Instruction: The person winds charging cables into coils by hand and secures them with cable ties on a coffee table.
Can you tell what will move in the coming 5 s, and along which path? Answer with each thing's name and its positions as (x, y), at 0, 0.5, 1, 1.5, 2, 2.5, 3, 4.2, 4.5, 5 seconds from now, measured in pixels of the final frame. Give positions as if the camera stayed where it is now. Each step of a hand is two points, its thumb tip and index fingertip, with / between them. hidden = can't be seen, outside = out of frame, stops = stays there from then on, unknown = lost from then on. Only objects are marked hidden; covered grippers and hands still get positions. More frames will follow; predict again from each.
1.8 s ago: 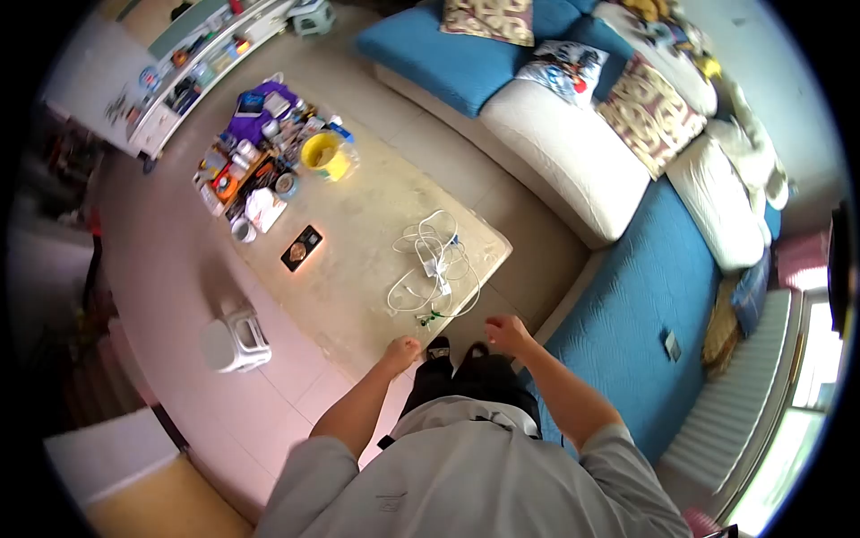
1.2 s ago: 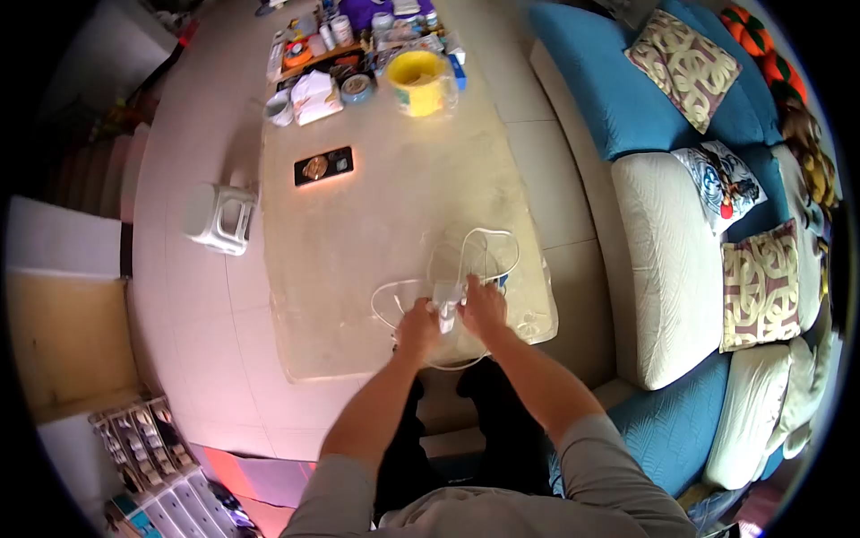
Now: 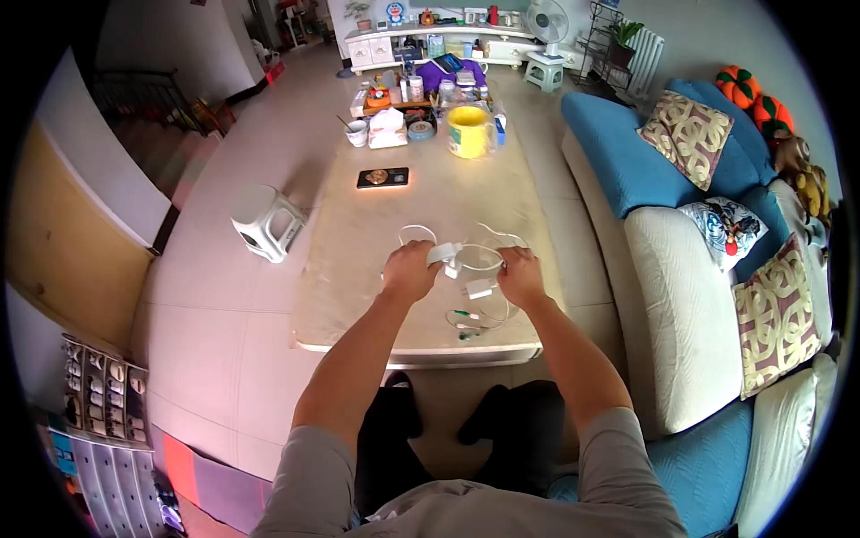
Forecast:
white charger with cable and blue and green ties: (446, 253) (418, 254) (438, 264) (372, 212) (234, 229) (297, 256) (310, 279) (389, 358) (377, 352) (400, 388)
left hand: (437, 265)/(432, 250) (411, 263)/(403, 249) (441, 242)/(446, 246) (327, 168)/(356, 183) (187, 215)/(206, 214) (262, 227)/(280, 236) (284, 249)/(303, 259) (359, 331)/(381, 326) (367, 331)/(380, 327) (401, 354)/(414, 358)
right hand: (507, 269)/(500, 253) (458, 261)/(465, 237) (472, 184)/(470, 184) (503, 175)/(502, 173) (523, 160)/(527, 162) (512, 54)/(511, 37) (521, 68)/(516, 70) (415, 324)/(414, 319) (427, 352)/(427, 350) (427, 372)/(435, 364)

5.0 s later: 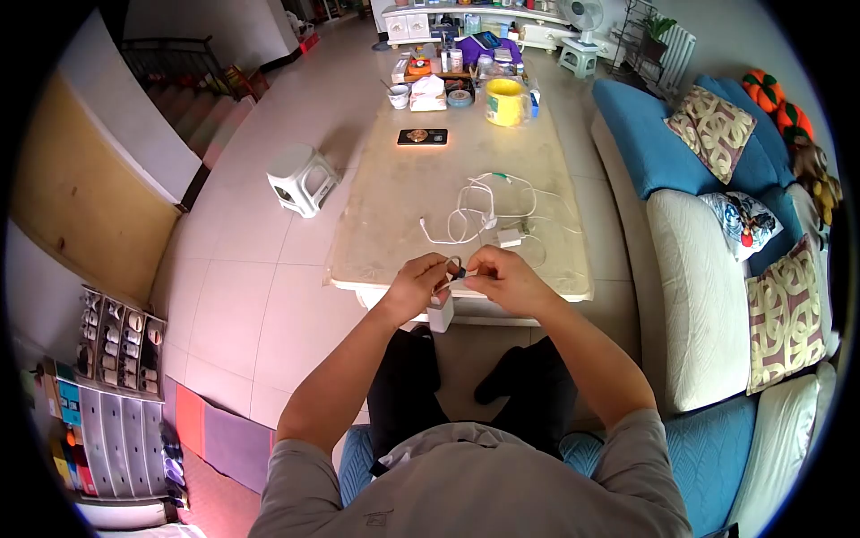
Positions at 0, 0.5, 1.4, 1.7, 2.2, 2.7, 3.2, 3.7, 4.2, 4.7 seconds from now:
white charger with cable and blue and green ties: (445, 289) (446, 295) (463, 285) (459, 283) (439, 260) (456, 276) (460, 295) (462, 286) (439, 266) (459, 296)
left hand: (444, 267)/(455, 275) (448, 270)/(462, 281) (448, 256)/(471, 259) (440, 250)/(460, 257) (418, 232)/(430, 229) (449, 243)/(458, 244) (478, 263)/(481, 284) (453, 258)/(469, 264) (438, 242)/(447, 223) (469, 255)/(479, 287)
right hand: (468, 283)/(475, 277) (479, 267)/(481, 270) (467, 275)/(466, 280) (475, 288)/(473, 282) (495, 262)/(495, 257) (479, 298)/(482, 298) (476, 291)/(491, 276) (487, 265)/(483, 265) (493, 287)/(492, 282) (472, 296)/(487, 287)

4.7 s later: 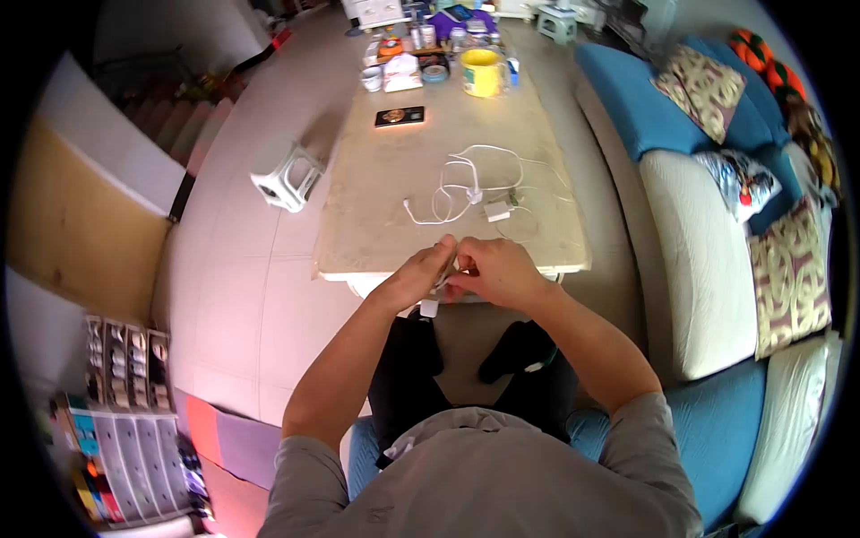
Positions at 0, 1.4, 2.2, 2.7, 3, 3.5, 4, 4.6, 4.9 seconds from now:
white charger with cable and blue and green ties: (442, 280) (441, 258) (435, 260) (449, 253) (441, 262) (446, 284) (446, 286) (448, 270) (450, 267)
left hand: (447, 236)/(464, 268) (413, 224)/(427, 238) (421, 234)/(439, 238) (430, 248)/(454, 246) (416, 245)/(433, 252) (440, 259)/(435, 271) (441, 253)/(430, 273) (438, 237)/(439, 253) (440, 231)/(439, 255)
right hand: (455, 279)/(471, 268) (442, 303)/(435, 317) (452, 281)/(444, 275) (449, 266)/(446, 267) (479, 261)/(471, 252) (472, 265)/(453, 256) (465, 266)/(462, 254) (483, 248)/(481, 237) (456, 265)/(460, 257)

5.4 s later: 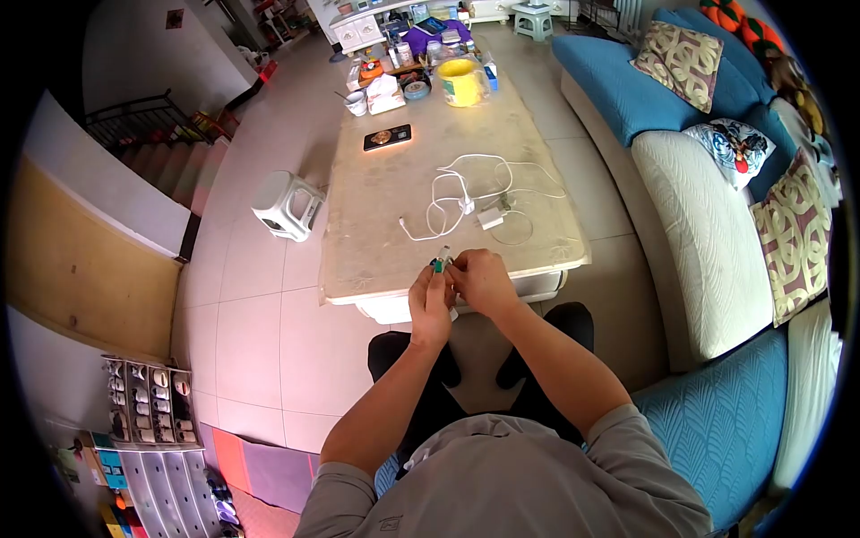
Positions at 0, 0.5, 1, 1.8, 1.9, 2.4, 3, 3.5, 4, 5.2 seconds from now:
white charger with cable and blue and green ties: (447, 277) (445, 286) (452, 293) (457, 294) (458, 292) (464, 302) (462, 301) (460, 310) stops
left hand: (435, 269)/(449, 285) (411, 267)/(423, 279) (430, 274)/(437, 285) (430, 261)/(446, 276) (433, 261)/(450, 268) (449, 271)/(468, 257) (435, 272)/(443, 286) (443, 284)/(443, 304) (443, 283)/(448, 299) (449, 280)/(455, 277)
right hand: (445, 268)/(458, 276) (464, 263)/(459, 259) (467, 271)/(455, 260) (466, 269)/(462, 257) (471, 267)/(467, 257) (474, 273)/(471, 267) (473, 285)/(462, 282) (484, 282)/(474, 279) (491, 249)/(492, 253) (474, 277)/(466, 275)

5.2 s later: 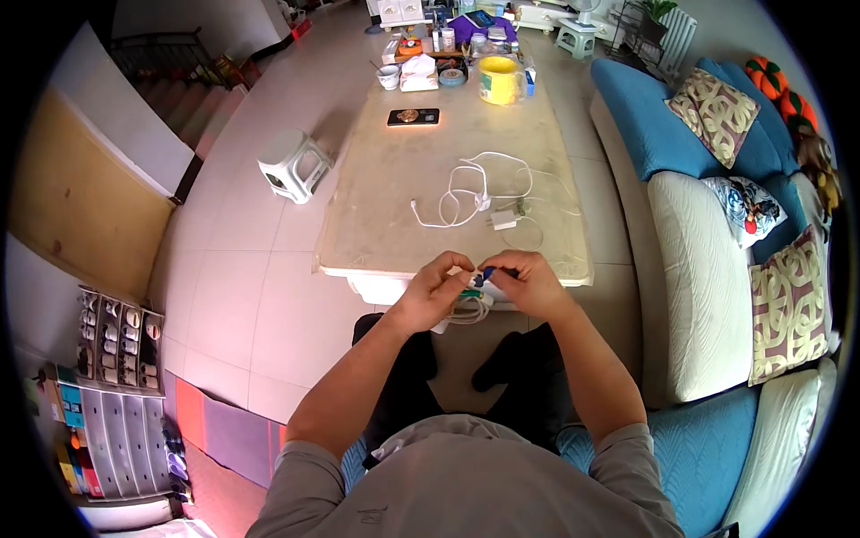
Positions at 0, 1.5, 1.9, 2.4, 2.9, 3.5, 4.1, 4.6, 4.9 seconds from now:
white charger with cable and blue and green ties: (468, 304) (467, 291) (468, 289) (470, 291) (472, 289) (464, 285) (459, 280) stops
left hand: (466, 274)/(471, 272) (463, 267)/(471, 268) (461, 268)/(463, 277) (463, 276)/(467, 282) (463, 271)/(470, 267) (454, 261)/(458, 262) (450, 247)/(456, 255) (443, 242)/(455, 248) (448, 246)/(456, 248)
right hand: (491, 276)/(483, 273) (489, 265)/(489, 273) (491, 262)/(490, 274) (491, 264)/(485, 267) (484, 271)/(483, 267) (475, 272)/(477, 269) (464, 269)/(461, 278) (461, 288)/(463, 285) (469, 286)/(467, 275)

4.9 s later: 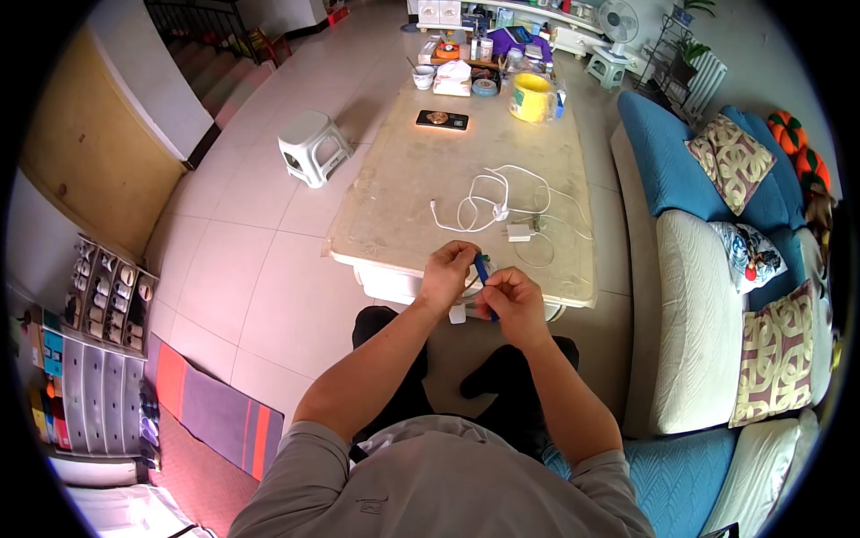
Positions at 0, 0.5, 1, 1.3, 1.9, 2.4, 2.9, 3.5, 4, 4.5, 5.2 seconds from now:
white charger with cable and blue and green ties: (473, 281) (490, 297) (500, 292) (504, 289) (485, 273) (488, 276) (487, 282) (493, 316) (503, 329) (505, 321) (488, 315)
left hand: (470, 248)/(478, 252) (485, 279)/(491, 282) (506, 295)/(503, 275) (509, 282)/(502, 281) (489, 259)/(479, 265) (482, 254)/(490, 266) (484, 268)/(483, 263) (486, 300)/(490, 296) (498, 320)/(500, 310) (501, 308)/(509, 295) (486, 300)/(486, 278)
right hand: (488, 290)/(486, 279) (519, 233)/(511, 232) (492, 279)/(483, 264) (495, 277)/(489, 267) (497, 289)/(493, 273) (494, 285)/(486, 284) (499, 291)/(498, 296) (509, 267)/(507, 270) (507, 274)/(506, 281) (496, 296)/(495, 300) (497, 304)/(493, 296)

